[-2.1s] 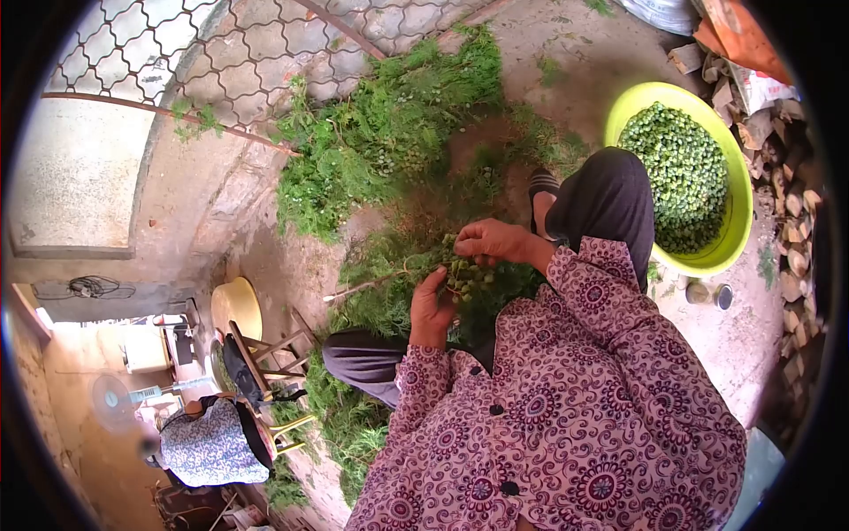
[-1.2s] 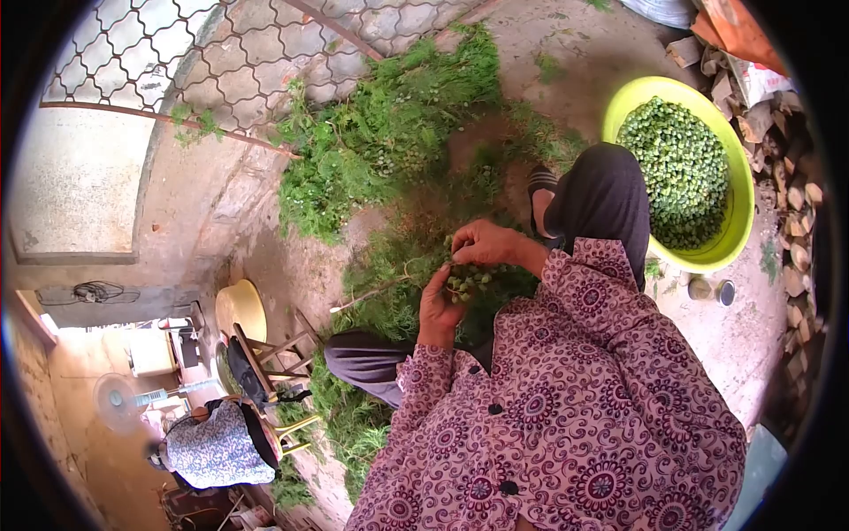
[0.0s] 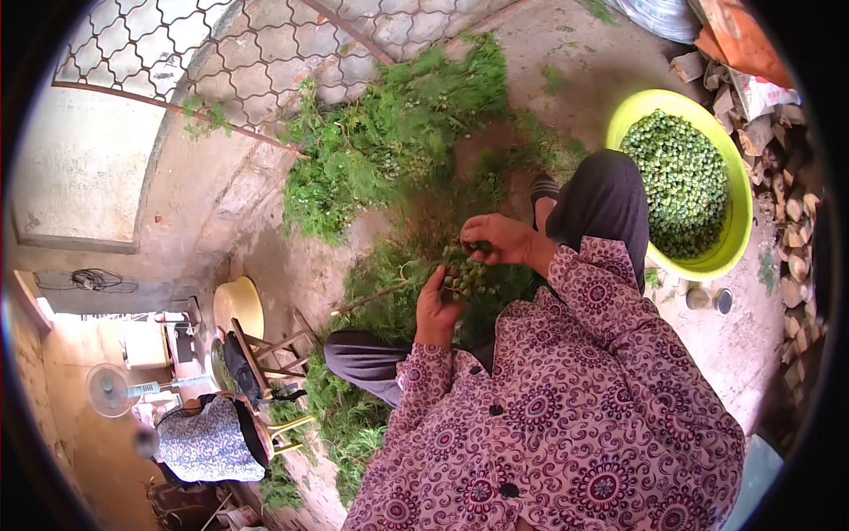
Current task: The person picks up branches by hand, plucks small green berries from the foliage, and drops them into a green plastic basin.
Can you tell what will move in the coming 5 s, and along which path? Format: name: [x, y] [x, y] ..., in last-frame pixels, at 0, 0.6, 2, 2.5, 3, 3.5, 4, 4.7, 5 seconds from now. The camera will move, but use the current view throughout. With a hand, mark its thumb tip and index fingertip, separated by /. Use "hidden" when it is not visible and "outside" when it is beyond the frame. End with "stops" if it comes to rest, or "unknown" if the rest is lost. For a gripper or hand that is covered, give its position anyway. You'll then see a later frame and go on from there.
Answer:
leafy branch with green berries: [438, 272] [435, 267] [440, 264] [435, 264] [436, 262] [436, 261] [430, 262] [441, 254] [441, 254]
handful of small green berries: hidden hidden hidden hidden hidden [477, 263] [482, 271] [487, 282] [489, 287]
right hand: [466, 234]/[462, 239] [465, 279]/[459, 266] [494, 255]/[488, 227] [463, 281]/[459, 273] [466, 264]/[464, 264] [480, 250]/[474, 249] [458, 279]/[468, 269] [468, 280]/[470, 282] [477, 279]/[481, 284]

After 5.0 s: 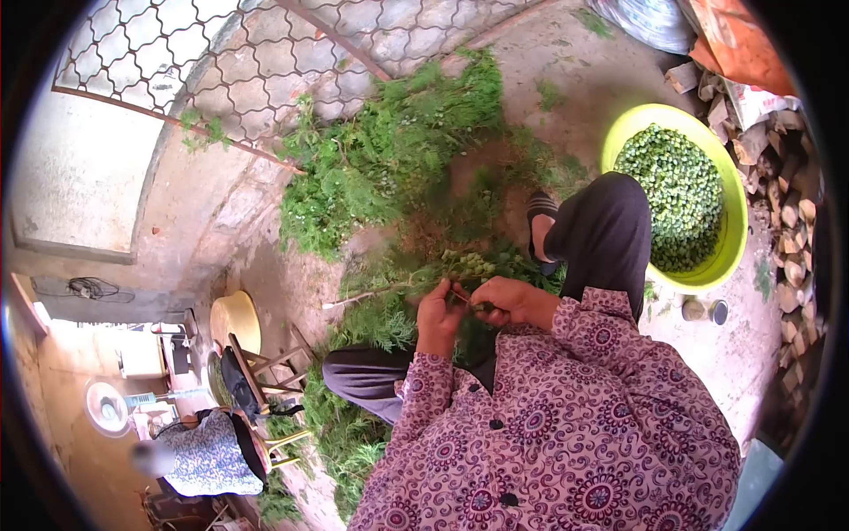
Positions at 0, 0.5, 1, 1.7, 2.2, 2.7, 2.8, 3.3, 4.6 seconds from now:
handful of small green berries: [486, 308] [496, 301] [497, 277] hidden hidden [494, 275] [493, 285] hidden hidden
left hand: [443, 280]/[444, 280] [425, 278]/[433, 279] [428, 288]/[435, 286] [442, 294]/[446, 291] [454, 300]/[456, 293] [441, 303]/[443, 296] [443, 303]/[445, 296] [455, 296]/[457, 290] [442, 294]/[443, 286]
right hand: [474, 300]/[477, 306] [489, 293]/[480, 298] [480, 261]/[480, 263] [461, 293]/[459, 291] [467, 283]/[469, 284] [478, 257]/[478, 262] [472, 269]/[475, 274] [469, 279]/[476, 283] [467, 286]/[468, 286]

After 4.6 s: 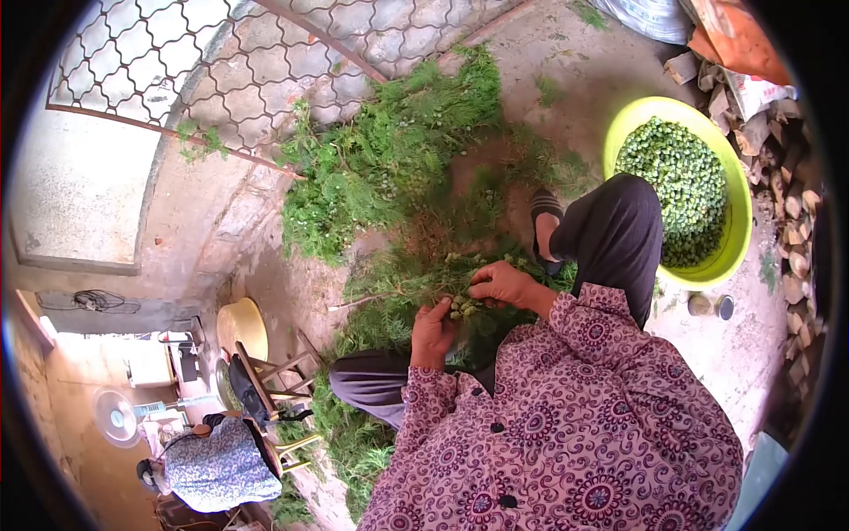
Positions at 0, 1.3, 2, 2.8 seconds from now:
left hand: [446, 300]/[446, 292] [446, 300]/[448, 294] [456, 296]/[457, 290] [461, 291]/[464, 290]
right hand: [471, 291]/[471, 291] [486, 297]/[485, 287] [475, 307]/[492, 300] [475, 295]/[482, 293]

